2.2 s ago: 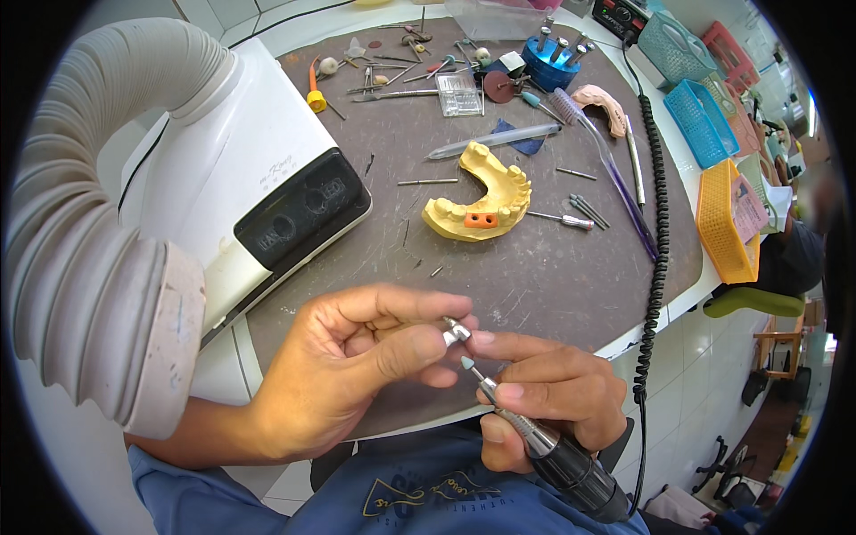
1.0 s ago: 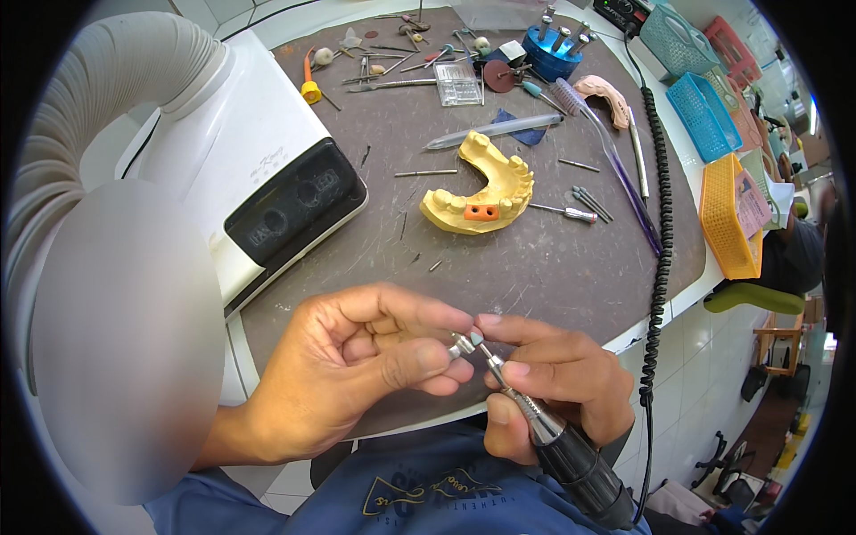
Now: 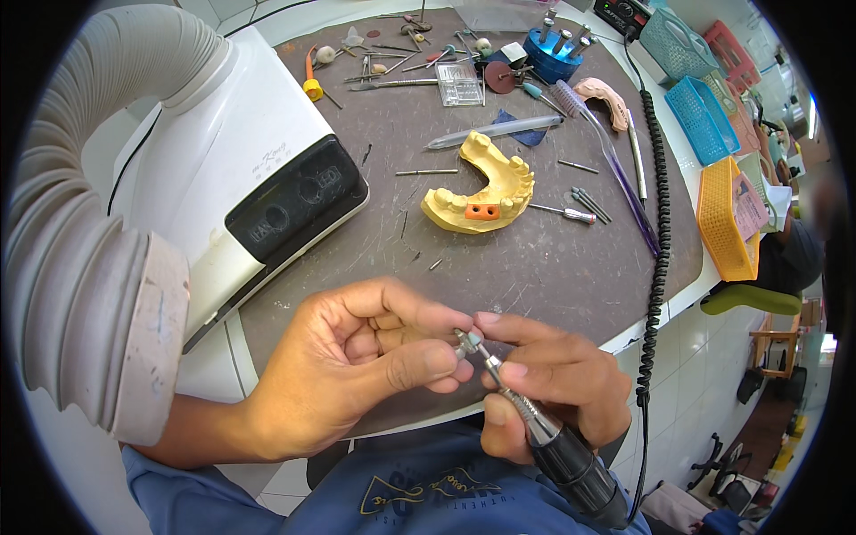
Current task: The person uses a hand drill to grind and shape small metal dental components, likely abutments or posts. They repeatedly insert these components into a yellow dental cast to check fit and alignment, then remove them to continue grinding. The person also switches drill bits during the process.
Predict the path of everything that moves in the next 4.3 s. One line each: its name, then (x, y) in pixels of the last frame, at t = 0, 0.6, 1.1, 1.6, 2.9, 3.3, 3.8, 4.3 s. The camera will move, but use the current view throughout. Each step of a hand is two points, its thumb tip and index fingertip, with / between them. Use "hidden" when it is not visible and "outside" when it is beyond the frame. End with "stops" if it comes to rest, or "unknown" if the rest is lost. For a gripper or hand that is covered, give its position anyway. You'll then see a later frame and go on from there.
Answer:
left hand: (440, 354)/(450, 323) (437, 355)/(448, 324) (435, 355)/(444, 323) (432, 344)/(441, 317) (434, 338)/(444, 313) stops

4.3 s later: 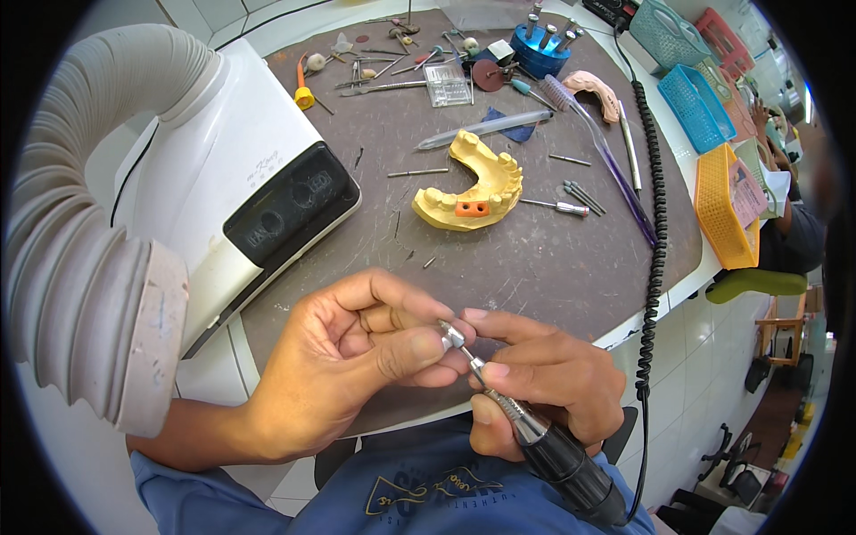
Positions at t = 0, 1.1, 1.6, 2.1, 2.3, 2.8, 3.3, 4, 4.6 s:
black and silver rotary handpiece: (550, 448) (549, 446) (550, 446) (549, 449) (548, 446) (564, 436) (564, 436) (598, 416) (557, 413)
small metal dental abutment piece: hidden (451, 338) (451, 336) (453, 337) (449, 336) (449, 328) (450, 334) (442, 322) (450, 352)
right hand: (467, 388)/(492, 360) (471, 384)/(490, 358) (468, 386)/(490, 357) (464, 412)/(497, 364) (463, 408)/(495, 364) (477, 385)/(507, 350) (474, 385)/(500, 354) (514, 367)/(536, 341) (465, 353)/(486, 347)

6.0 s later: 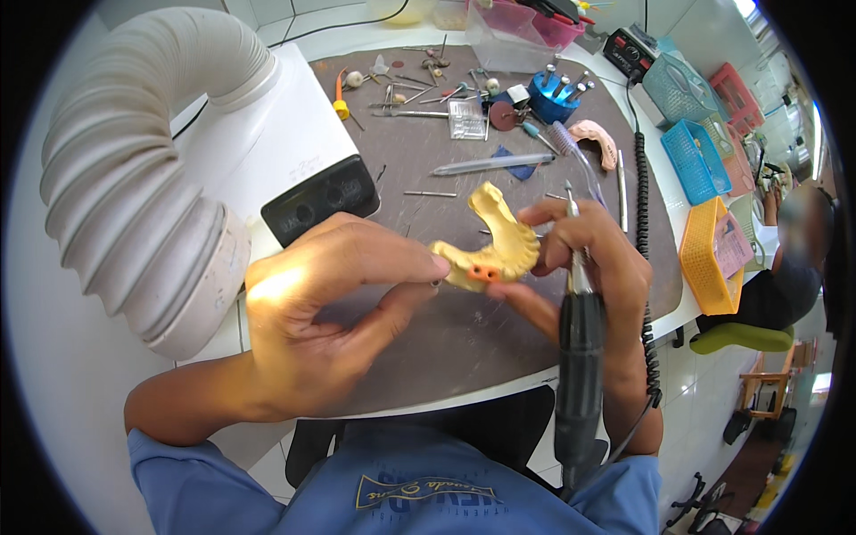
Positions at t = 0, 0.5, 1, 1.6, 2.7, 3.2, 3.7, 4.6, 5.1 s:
black and silver rotary handpiece: (582, 334) (543, 393) (545, 392) (544, 392) (544, 392) (544, 391) (545, 391) (592, 384) (567, 375)
small metal dental abutment piece: (436, 281) (440, 328) (451, 344) (456, 350) (457, 355) (455, 352) (462, 352) (473, 333) (464, 335)
yellow dental cast: (499, 249) (470, 316) (472, 314) (470, 312) (471, 314) (469, 315) (473, 313) (467, 324) (451, 314)
left hand: (410, 294)/(429, 272) (413, 343)/(424, 323) (433, 351)/(438, 343) (444, 357)/(451, 344) (445, 362)/(451, 346) (444, 363)/(449, 344) (448, 363)/(449, 343) (452, 369)/(434, 303) (447, 366)/(434, 315)
right hand: (498, 289)/(547, 256) (472, 357)/(513, 331) stops

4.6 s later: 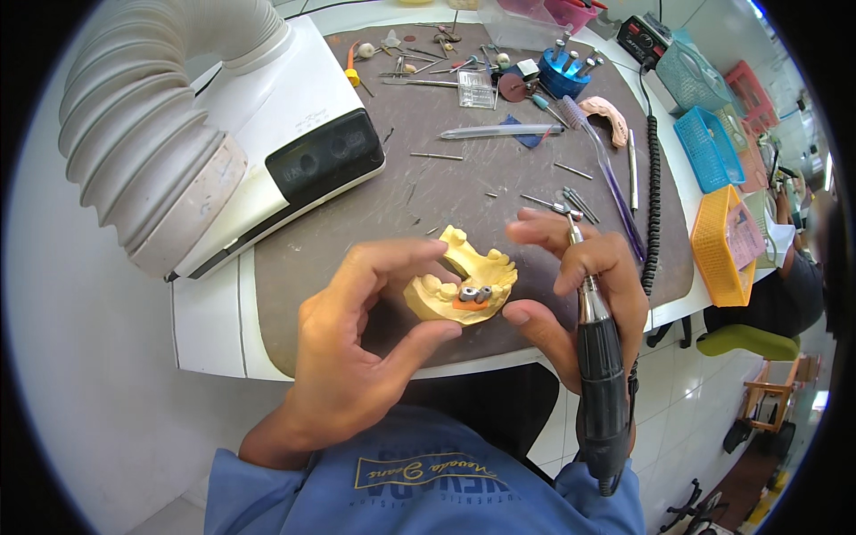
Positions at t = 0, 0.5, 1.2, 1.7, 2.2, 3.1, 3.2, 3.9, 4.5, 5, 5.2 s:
black and silver rotary handpiece: (599, 354) (573, 343) (567, 363) (558, 369) (552, 360) (555, 362) (559, 363) (558, 363) (555, 375) (554, 381) (549, 379)
small metal dental abutment piece: (475, 293) (466, 293) (458, 320) (452, 332) (450, 325) (454, 335) (457, 337) (460, 344) (459, 352) (461, 353) (457, 340)
yellow dental cast: (469, 284) (452, 271) (461, 282) (457, 288) (453, 285) (457, 293) (459, 293) (461, 298) (462, 302) (463, 303) (460, 290)
left hand: (452, 331)/(436, 258) (447, 328)/(435, 269) (426, 340)/(434, 305) (435, 337)/(438, 324) (430, 335)/(435, 326) (438, 346)/(438, 336) (439, 346)/(440, 336) (441, 353)/(442, 337) (445, 357)/(436, 349) (441, 360)/(443, 342) (433, 346)/(448, 322)
right hand: (492, 316)/(554, 278) (476, 300)/(522, 275) (483, 322)/(538, 298) (472, 325)/(525, 299) (464, 327)/(530, 295) (472, 332)/(527, 298) (473, 333)/(528, 299) (459, 355)/(537, 300) (465, 368)/(538, 314) (467, 364)/(536, 326) (468, 339)/(524, 329)

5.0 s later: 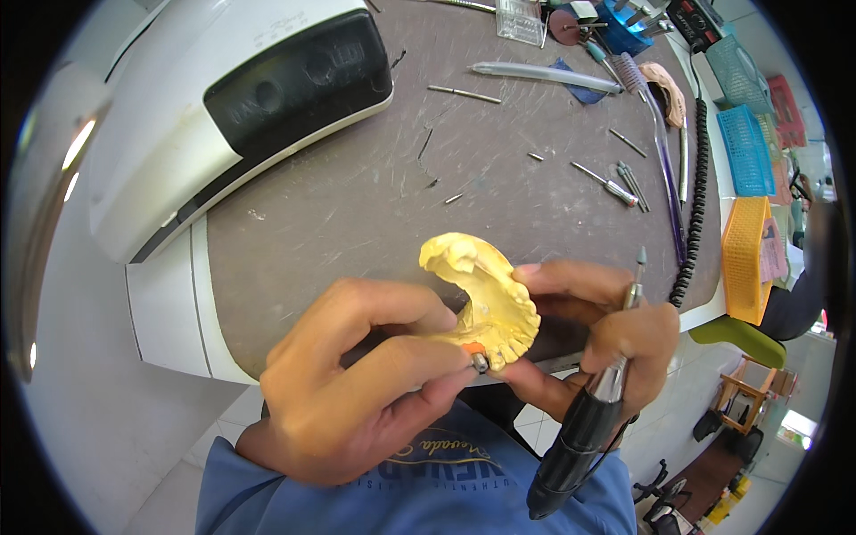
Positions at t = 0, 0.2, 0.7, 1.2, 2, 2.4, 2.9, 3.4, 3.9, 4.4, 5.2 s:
black and silver rotary handpiece: (591, 415) (583, 406) (578, 383) (634, 367) (626, 476) (566, 487) (557, 490) (555, 491) (547, 499) (559, 483) (556, 482)
small metal dental abutment piece: (479, 362) (474, 346) (510, 315) (471, 313) (411, 332) (416, 349) (426, 352) (427, 355) (428, 346) (418, 339) (418, 344)
yellow dental cast: (492, 305) (489, 287) (525, 272) (591, 244) stops
left hand: (450, 365)/(460, 353) (442, 348)/(467, 327) (487, 311)/(491, 298) (455, 327)/(454, 310) (417, 349)/(360, 325) (423, 373)/(359, 363) (431, 375)/(374, 372) (432, 376)/(377, 376) (428, 370)/(383, 363) (406, 370)/(361, 347) (413, 372)/(376, 363)
right hand: (485, 374)/(581, 344) (490, 347)/(561, 341) (514, 318)/(585, 295) (592, 272)/(660, 278) (509, 423)/(622, 407) (439, 417)/(524, 406) (446, 434)/(506, 407) (437, 419)/(508, 411) (436, 427)/(521, 426) (441, 413)/(509, 394) (433, 413)/(506, 395)

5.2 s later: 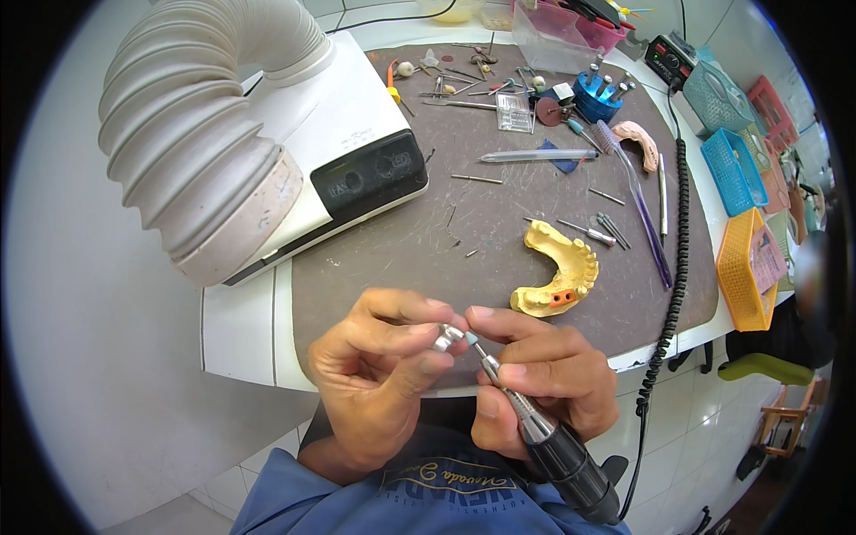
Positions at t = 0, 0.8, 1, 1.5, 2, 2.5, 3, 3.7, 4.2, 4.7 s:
right hand: (457, 392)/(504, 367) (456, 392)/(500, 367) (457, 390)/(497, 367) (457, 389)/(500, 361) (456, 390)/(495, 366) (457, 393)/(495, 365) (455, 383)/(492, 359) stops

